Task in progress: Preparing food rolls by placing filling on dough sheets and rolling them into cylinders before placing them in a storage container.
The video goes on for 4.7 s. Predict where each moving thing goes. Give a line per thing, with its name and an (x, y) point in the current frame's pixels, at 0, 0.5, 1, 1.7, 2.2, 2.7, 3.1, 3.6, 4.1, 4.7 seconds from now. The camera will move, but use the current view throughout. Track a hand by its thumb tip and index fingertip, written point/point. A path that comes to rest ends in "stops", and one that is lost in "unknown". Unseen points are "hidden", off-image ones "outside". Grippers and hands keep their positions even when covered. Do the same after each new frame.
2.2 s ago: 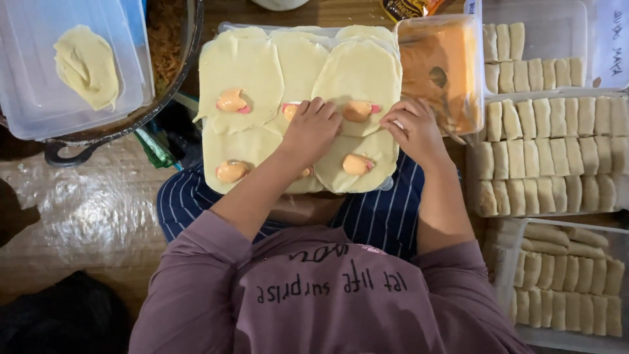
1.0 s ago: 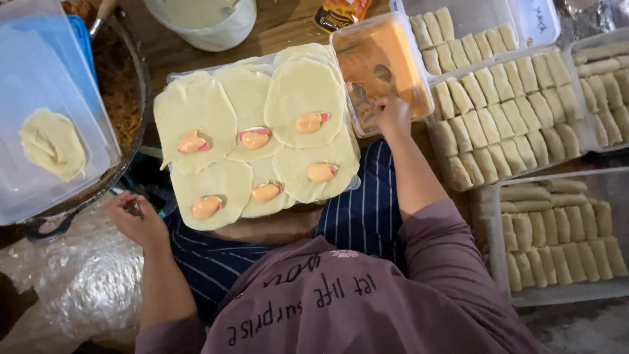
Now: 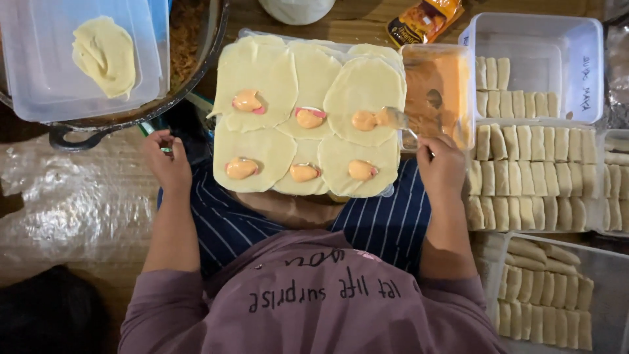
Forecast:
metal spoon: (403, 126) (329, 111) (339, 107) (436, 134) (463, 146) stops
left hand: (174, 139)/(167, 133) (171, 139)/(167, 134) (167, 138)/(166, 136) (218, 128)/(211, 117) (343, 138)/(341, 132) (351, 140)/(343, 127) (345, 104)/(341, 108) outside (295, 97)/(298, 95) (349, 117)/(350, 114)
right hand: (420, 146)/(419, 142) (361, 127)/(357, 121) (372, 125)/(370, 119) (450, 140)/(451, 142) (392, 135)/(393, 130) (388, 120)/(390, 119) (380, 109)/(377, 105) (357, 125)/(342, 115) (368, 115)/(358, 108) (462, 106)/(470, 98)

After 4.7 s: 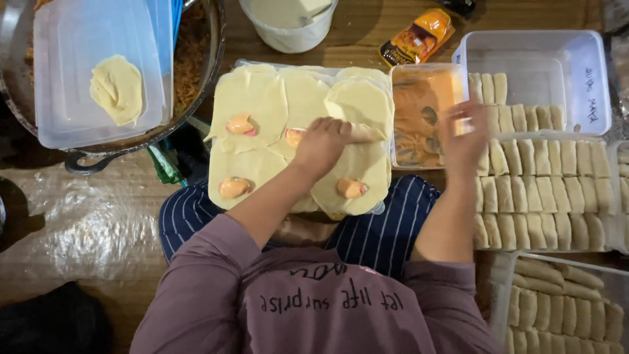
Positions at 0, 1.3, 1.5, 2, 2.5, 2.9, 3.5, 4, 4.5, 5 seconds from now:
dough sheet with filling: (360, 115) (357, 110) (353, 107) (358, 112) (359, 105) (357, 98) (355, 91) (357, 87) (365, 80) (370, 96)
left hand: (341, 132)/(342, 129) (352, 141)/(353, 123) (367, 152)/(368, 129) (355, 143)/(350, 130) (349, 123)/(345, 117) (346, 116)/(341, 111) (342, 97)/(343, 97) (342, 99)/(345, 96) (351, 82)/(355, 83) (355, 110)/(369, 92)
right hand: (452, 119)/(458, 110) (383, 131)/(373, 119) (374, 100)/(369, 86) (365, 147)/(368, 129) (372, 129)/(370, 118) (376, 120)/(372, 109) (370, 112)/(362, 87) (373, 113)/(372, 96) (381, 90)/(375, 83) (361, 95)/(369, 75)

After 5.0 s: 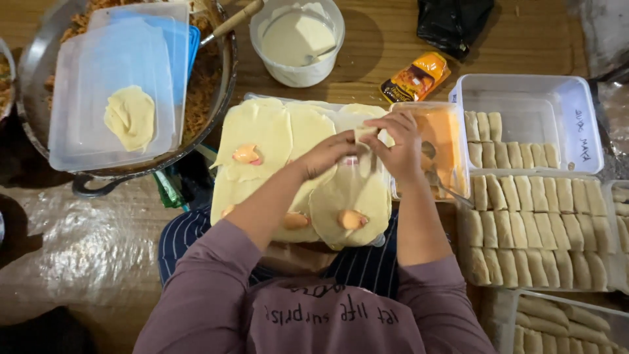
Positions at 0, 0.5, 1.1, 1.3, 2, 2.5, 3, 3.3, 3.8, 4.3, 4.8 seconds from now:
dough sheet with filling: (368, 141) (343, 185) (475, 209) (547, 249) (494, 155) (507, 137) (449, 124) stops
dough sheet with filling: (255, 139) (255, 139) (255, 139) (255, 139) (255, 139) (255, 139) (289, 145) (292, 142) (290, 141) stops
left hand: (353, 150)/(366, 135) (301, 149)/(354, 154) (391, 221)/(415, 234) (322, 199)/(350, 201) (181, 207)/(172, 201) (198, 168)/(190, 159) (245, 175)/(235, 167) (241, 178)/(231, 167) (228, 160)/(231, 159) (238, 166)/(239, 157) (242, 151)/(238, 157)
right hand: (360, 139)/(367, 121) (335, 221)/(354, 166) (471, 203)/(468, 205) (532, 241)/(536, 247) (486, 167)/(492, 163) (491, 162)/(507, 152) (300, 186)/(296, 182) (268, 182)/(273, 183) (279, 154)/(280, 152) (263, 170)/(260, 165) (264, 174)/(265, 169)

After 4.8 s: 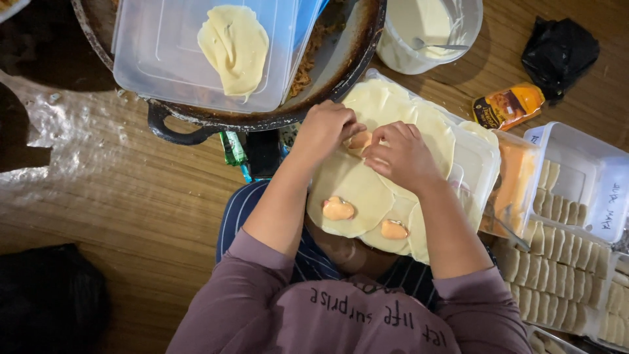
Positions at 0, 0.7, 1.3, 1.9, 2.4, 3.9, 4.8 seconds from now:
dough sheet with filling: (371, 120) (364, 125) (376, 129) (387, 131) (380, 125) (382, 127) (384, 120)
left hand: (362, 126)/(349, 129) (332, 127)/(325, 137) (349, 135)/(345, 134) (385, 173)/(387, 156) (372, 129)/(368, 121) (370, 147)/(372, 133) (381, 131)/(379, 114)
right hand: (367, 157)/(371, 153) (362, 133)/(358, 130) (404, 150)/(388, 135) (412, 170)/(412, 168) (392, 152)/(391, 154) (376, 156)/(389, 132) (394, 136)/(396, 126)

